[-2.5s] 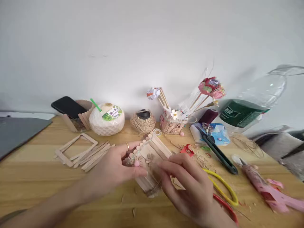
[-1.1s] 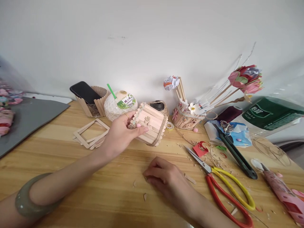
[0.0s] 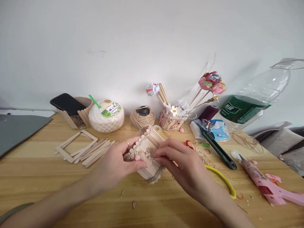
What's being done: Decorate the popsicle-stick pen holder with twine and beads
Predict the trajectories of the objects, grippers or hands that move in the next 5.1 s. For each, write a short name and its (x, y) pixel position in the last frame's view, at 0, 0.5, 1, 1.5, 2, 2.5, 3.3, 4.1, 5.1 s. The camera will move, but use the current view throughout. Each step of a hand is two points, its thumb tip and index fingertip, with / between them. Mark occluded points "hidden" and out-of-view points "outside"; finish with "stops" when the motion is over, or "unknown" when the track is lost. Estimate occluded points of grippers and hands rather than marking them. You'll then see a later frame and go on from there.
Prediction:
popsicle-stick pen holder: (150, 155) (149, 155) (149, 155) (150, 155) (150, 156) (148, 157) (148, 159) (147, 159) (152, 165)
tiny wooden petal piece: (152, 156) (151, 155) (151, 157) (151, 158) (150, 158) (148, 160) (148, 161) (146, 161) (148, 165)
left hand: (149, 161)/(151, 144) (147, 160)/(148, 148) (148, 162)/(146, 153) (149, 161)/(147, 152) (149, 163)/(150, 144) (147, 160)/(146, 146) (146, 158)/(148, 143) (147, 159)/(147, 145) (150, 171)/(147, 152)
right hand: (159, 156)/(154, 161) (161, 155)/(157, 157) (158, 162)/(153, 161) (158, 159)/(154, 159) (158, 160)/(153, 161) (156, 161)/(152, 161) (158, 159)/(152, 161) (153, 163)/(149, 166) (154, 163)/(154, 138)

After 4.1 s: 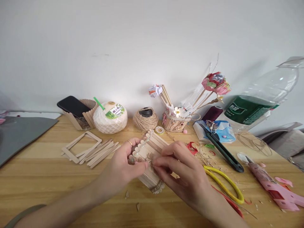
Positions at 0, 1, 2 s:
popsicle-stick pen holder: (152, 161) (156, 167) (154, 167)
left hand: (151, 160)/(151, 147) (155, 173)/(151, 153) (153, 169)/(151, 151)
right hand: (158, 164)/(153, 167) (158, 165)/(158, 140) (158, 168)/(157, 140)

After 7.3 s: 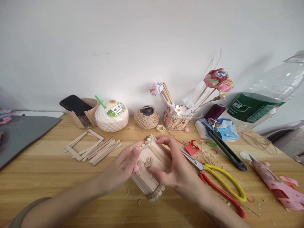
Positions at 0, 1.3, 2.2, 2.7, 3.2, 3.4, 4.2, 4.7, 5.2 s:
popsicle-stick pen holder: (152, 167) (151, 168) (151, 167) (151, 167) (151, 167) (151, 167) (150, 169) (142, 165) (143, 164)
left hand: (140, 142)/(153, 147) (141, 144)/(154, 146) (140, 144)/(151, 148) (142, 143)/(152, 146) (141, 143)/(154, 145) (141, 143)/(154, 145) (137, 139)/(152, 150) (143, 138)/(138, 160) (144, 140)/(143, 161)
right hand: (153, 168)/(157, 145) (154, 161)/(159, 145) (156, 164)/(159, 148) (157, 163)/(160, 148) (159, 166)/(162, 149) (156, 166)/(160, 148) (165, 155)/(160, 147) (151, 165)/(149, 164) (153, 161)/(154, 171)

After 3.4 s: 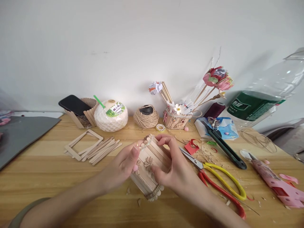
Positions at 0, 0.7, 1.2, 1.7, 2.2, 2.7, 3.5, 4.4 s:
popsicle-stick pen holder: (150, 167) (149, 168) (141, 164) (143, 164) (144, 163) (143, 164) (130, 152) (137, 155)
left hand: (140, 143)/(153, 145) (136, 139)/(152, 150) (142, 137)/(137, 160) (143, 139)/(143, 160) (143, 141)/(137, 158) (135, 131)/(140, 144) (125, 132)/(134, 142) (125, 122)/(147, 137)
right hand: (156, 166)/(160, 147) (165, 154)/(159, 146) (150, 164)/(148, 164) (153, 160)/(154, 170) (160, 161)/(158, 168) (177, 136)/(181, 142) (168, 139)/(166, 133) (150, 156)/(145, 155)

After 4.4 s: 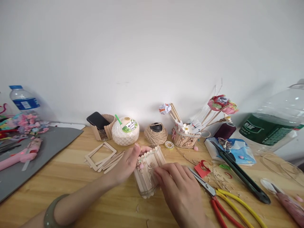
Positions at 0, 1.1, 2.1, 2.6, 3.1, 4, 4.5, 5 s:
popsicle-stick pen holder: (149, 171) (143, 157) (130, 139) (133, 157) (139, 160) (150, 164) stops
short popsicle-stick offcut: (192, 202) (192, 202) (192, 202) (192, 202) (195, 223) outside hidden hidden
left hand: (141, 141)/(157, 155) (133, 131)/(140, 139) (111, 117)/(123, 125) (119, 126)/(130, 137) unknown
right hand: (160, 173)/(155, 172) (179, 159)/(183, 173) (193, 150)/(190, 151) (191, 154)/(189, 153) (198, 206)/(196, 213) outside outside (240, 227)/(228, 208)

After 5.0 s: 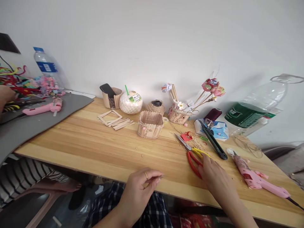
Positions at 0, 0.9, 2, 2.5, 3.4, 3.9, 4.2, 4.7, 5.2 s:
red and yellow scissors: (194, 154) (194, 176) (216, 137) (196, 128) (189, 131) (189, 133) stops
short popsicle-stick offcut: hidden (173, 160) (179, 136) (179, 116) (181, 117) (181, 118) stops
left hand: (159, 178)/(164, 177) (176, 156)/(172, 156) (185, 130)/(182, 131) (182, 118)/(180, 120) (183, 117)/(182, 119) (183, 118)/(181, 120) (183, 119)/(181, 120) (181, 118)/(180, 119) (180, 118)/(179, 119)
right hand: (202, 166)/(199, 158) (191, 185)/(176, 179) (211, 128)/(202, 137) (190, 122)/(188, 130) (186, 132)/(177, 132) (185, 133)/(176, 135) (186, 133)/(177, 136) (187, 131)/(185, 140) (185, 132)/(184, 141)

